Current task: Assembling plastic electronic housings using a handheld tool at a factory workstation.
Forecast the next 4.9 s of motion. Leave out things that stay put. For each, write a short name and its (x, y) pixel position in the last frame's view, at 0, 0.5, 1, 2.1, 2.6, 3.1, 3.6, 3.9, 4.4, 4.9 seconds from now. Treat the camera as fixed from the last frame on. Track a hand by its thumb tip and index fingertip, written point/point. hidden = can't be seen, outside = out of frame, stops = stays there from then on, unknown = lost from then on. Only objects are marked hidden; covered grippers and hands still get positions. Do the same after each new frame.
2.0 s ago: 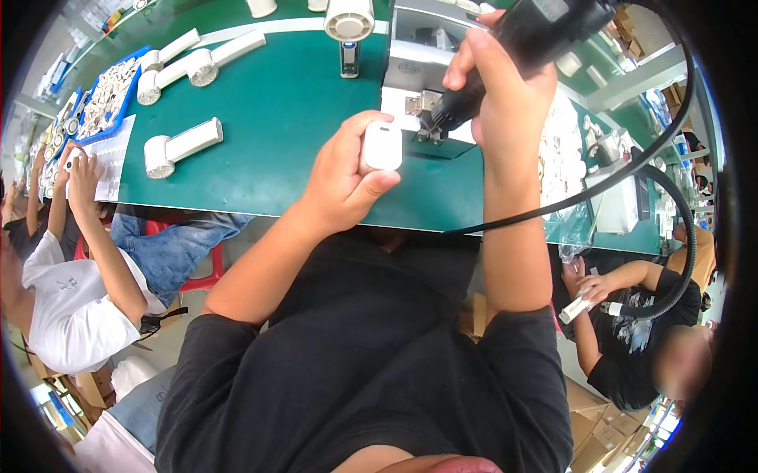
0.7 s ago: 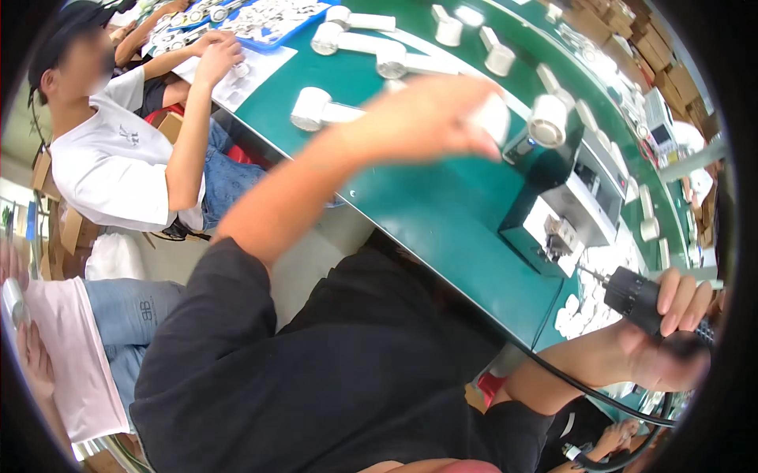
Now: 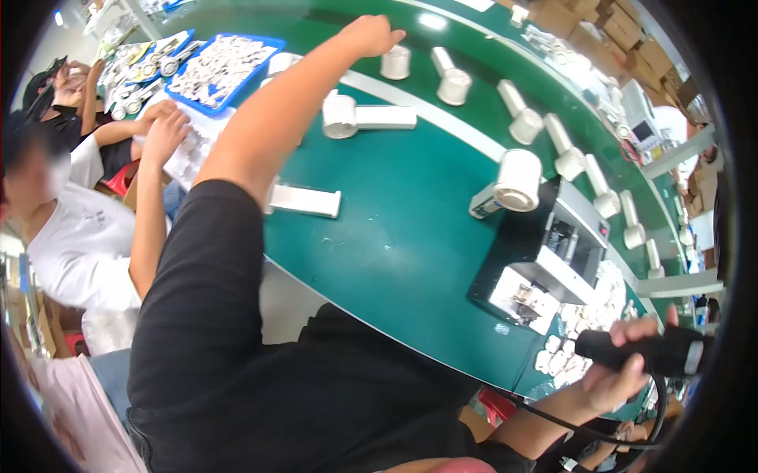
black electric screwdriver: (646, 351) (645, 249) (645, 249) (641, 250) (614, 269) (624, 327) (631, 335) (619, 274) (613, 360) (603, 373)
white handheld fan housing: (287, 145) (284, 179) (281, 238) (281, 238) (281, 238) (281, 238) (281, 238) (281, 238) (281, 238) hidden
white handheld fan housing: (394, 59) (418, 29) (445, 331) (480, 355) (479, 361) (484, 353) (488, 364) (482, 368) (484, 357) (487, 350)
small white end cap: hidden (579, 322) (556, 330) (479, 321) (476, 326) (487, 328) (487, 331) (475, 325) (487, 330) (494, 333)
left hand: (402, 33)/(380, 33) (395, 6)/(394, 5) (433, 274)/(436, 243) (476, 344)/(488, 299) (472, 354)/(489, 302) (483, 355)/(501, 305) (484, 360)/(501, 306) (471, 358)/(488, 295) (481, 369)/(499, 299) (489, 370)/(505, 309)
right hand: (641, 361)/(671, 305) (577, 331)/(578, 321) (560, 331)/(567, 326) (641, 328)/(670, 296) (605, 298)/(621, 279) (647, 420)/(669, 360) (642, 428)/(672, 373) (609, 293)/(624, 277) (646, 431)/(670, 374) (631, 442)/(659, 383)

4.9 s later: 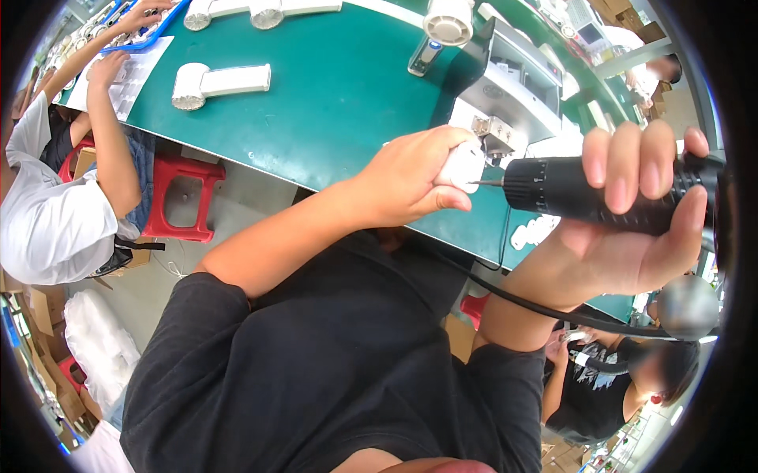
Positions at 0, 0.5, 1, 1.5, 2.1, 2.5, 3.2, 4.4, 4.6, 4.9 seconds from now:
black electric screwdriver: (610, 193) (613, 183) (617, 190) (646, 195) (642, 133) (642, 133) (642, 133) (580, 111) (578, 118) (632, 183)
white handheld fan housing: (461, 168) (463, 168) (459, 162) (232, 36) (211, 44) (198, 49) stops
white handheld fan housing: hidden hidden outside outside outside outside (433, 160) (468, 170) (465, 168) (474, 174)
small white end cap: hidden hidden hidden hidden hidden (527, 236) (453, 155) (463, 168) (457, 166) (471, 172)
left hand: (471, 213)/(470, 141) (472, 206)/(471, 142) (468, 210)/(469, 140) (236, 51)/(236, 33) outside outside (428, 174)/(445, 130) (471, 198)/(471, 144) (466, 197)/(465, 141) (481, 206)/(481, 151)
right hand: (699, 210)/(686, 133) (695, 194)/(672, 105) (700, 249)/(687, 187) (692, 224)/(688, 155) (627, 177)/(638, 157) (522, 249)/(528, 225) (463, 169)/(459, 137) (572, 81)/(583, 72) (554, 98)/(569, 87) (691, 163)/(686, 104)

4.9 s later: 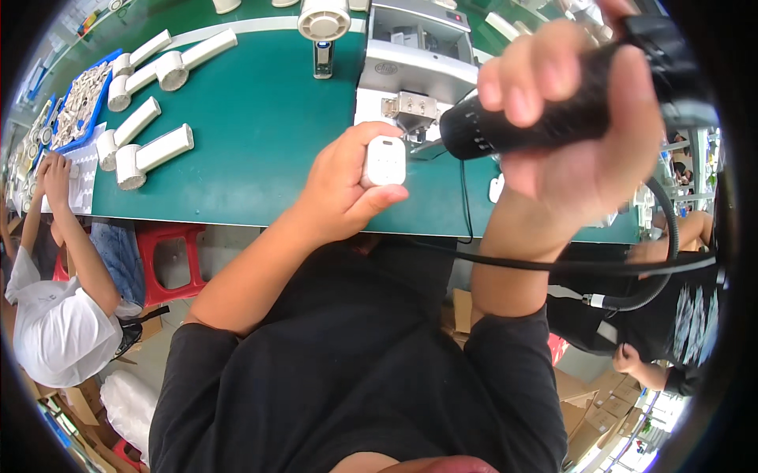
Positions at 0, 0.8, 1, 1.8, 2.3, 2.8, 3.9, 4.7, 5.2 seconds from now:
black electric screwdriver: (574, 104) (569, 74) (506, 47) (504, 52) (576, 127) (582, 139) (598, 140) (503, 42) (503, 42)
white handheld fan housing: (384, 163) (353, 153) (358, 167) (353, 164) (382, 170) (392, 170) (113, 123) stops
white handheld fan housing: hidden hidden hidden hidden hidden (187, 11) (187, 11) outside (300, 172)
small white end cap: (385, 161) (355, 149) (362, 164) (360, 162) (390, 167) (405, 166) hidden hidden hidden
left hand: (406, 193)/(390, 135) (378, 186)/(360, 122) (381, 208)/(368, 132) (381, 212)/(363, 130) (415, 218)/(395, 139) (425, 219)/(411, 139) (137, 102)/(136, 88) outside (324, 176)/(301, 118)
right hand: (625, 43)/outside (585, 34)/outside (454, 39)/(468, 10) (448, 52)/(461, 23) (650, 121)/outside (664, 184)/(616, 30) (612, 125)/(601, 61) (516, 161)/(516, 150) (504, 129)/(505, 127)

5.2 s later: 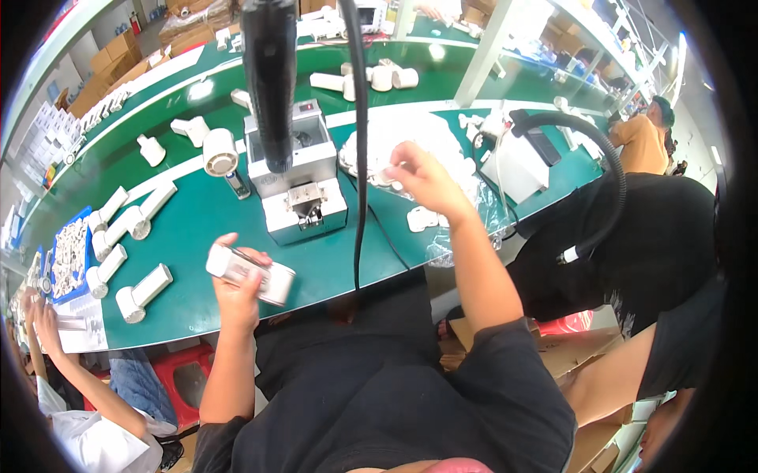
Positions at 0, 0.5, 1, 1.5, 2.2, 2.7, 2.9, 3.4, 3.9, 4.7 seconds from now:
black electric screwdriver: (272, 77) (272, 77) (348, 72) (342, 112) (328, 129) (349, 106) (341, 116) (330, 142) (337, 145) (218, 136)
white handheld fan housing: (251, 274) (295, 256) (288, 261) (262, 255) (278, 246) (252, 256) (258, 255) (265, 250) (264, 252) (137, 258)
small white end cap: (388, 173) (289, 254) (286, 259) (260, 254) (282, 243) (257, 253) (265, 251) (275, 242) (281, 240) hidden
left hand: (262, 271)/(234, 236) (318, 267)/(307, 221) (290, 277)/(292, 240) (273, 274)/(256, 234) (303, 265)/(276, 223) (270, 272)/(255, 230) (280, 269)/(259, 229) (296, 262)/(270, 222) (304, 262)/(277, 220) (174, 245)/(163, 232)
right hand: (388, 172)/(391, 169) (293, 251)/(275, 241) (292, 72)/(304, 49) (283, 149)/(285, 136) (250, 132)/(212, 124) (285, 136)/(289, 118) (281, 151)/(282, 131) (258, 136)/(206, 122) (262, 162)/(225, 124) (127, 181)/(102, 120)

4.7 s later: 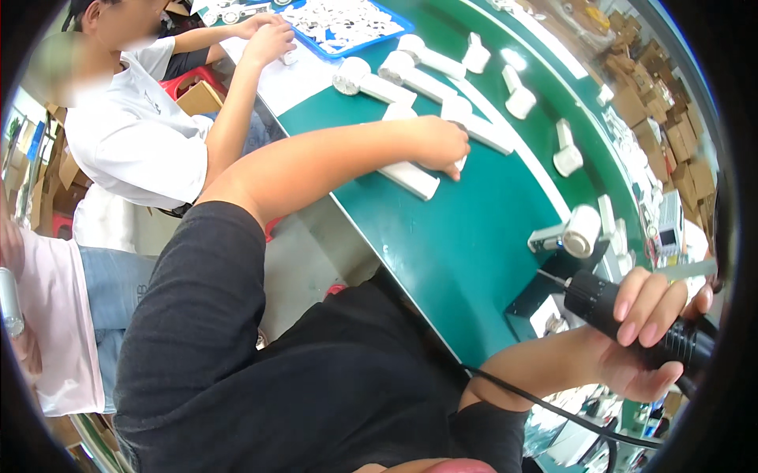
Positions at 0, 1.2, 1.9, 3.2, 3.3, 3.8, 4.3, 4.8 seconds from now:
black electric screwdriver: (640, 322) (644, 292) (631, 340) (662, 346) (641, 347) (615, 364) (603, 391) (599, 391)
white handheld fan housing: (476, 54) (495, 4) (512, 324) (530, 347) (530, 346) (531, 352) (533, 359) (532, 359)
small white end cap: hidden hidden (586, 380) (518, 331) (518, 330) (521, 336) (527, 349) (527, 352)
left hand: (454, 176)/(457, 151) (505, 11)/outside (504, 309)/(522, 276) (513, 349)/(535, 310) (512, 353)/(533, 316) (515, 364)/(537, 317) (516, 380)/(541, 338) (512, 386)/(544, 335)
right hand: (659, 392)/(699, 287) (685, 270)/(687, 215) (587, 380)/(593, 372) (661, 329)/(675, 319) (645, 342)/(656, 324) (616, 358)/(641, 335) (638, 404)/(620, 402) (634, 415)/(641, 388)

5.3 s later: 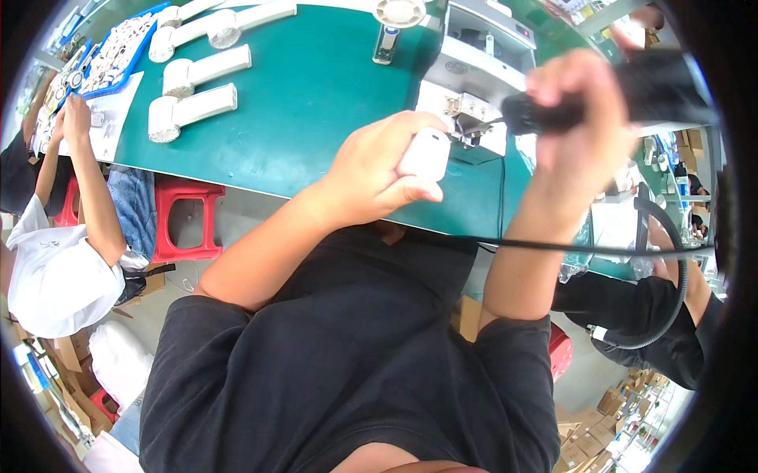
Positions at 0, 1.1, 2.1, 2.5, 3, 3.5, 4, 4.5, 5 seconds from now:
black electric screwdriver: (604, 97) (586, 165) outside outside outside outside (705, 305) (687, 324) (694, 234)
white handheld fan housing: (424, 156) (429, 157) (142, 86) hidden hidden hidden (144, 93) stops
white handheld fan housing: hidden hidden outside outside outside outside (592, 61) (592, 78) (590, 96)
white handheld fan housing: hidden hidden outside outside outside outside (647, 77) (631, 97) (612, 118)
left hand: (444, 212)/(438, 124) (447, 203)/(446, 130) (170, 67)/(165, 52) outside outside outside (637, 48)/(617, 49) (609, 140)/(601, 122) outside
right hand: (594, 71)/(596, 27) (639, 193)/(653, 63) unknown

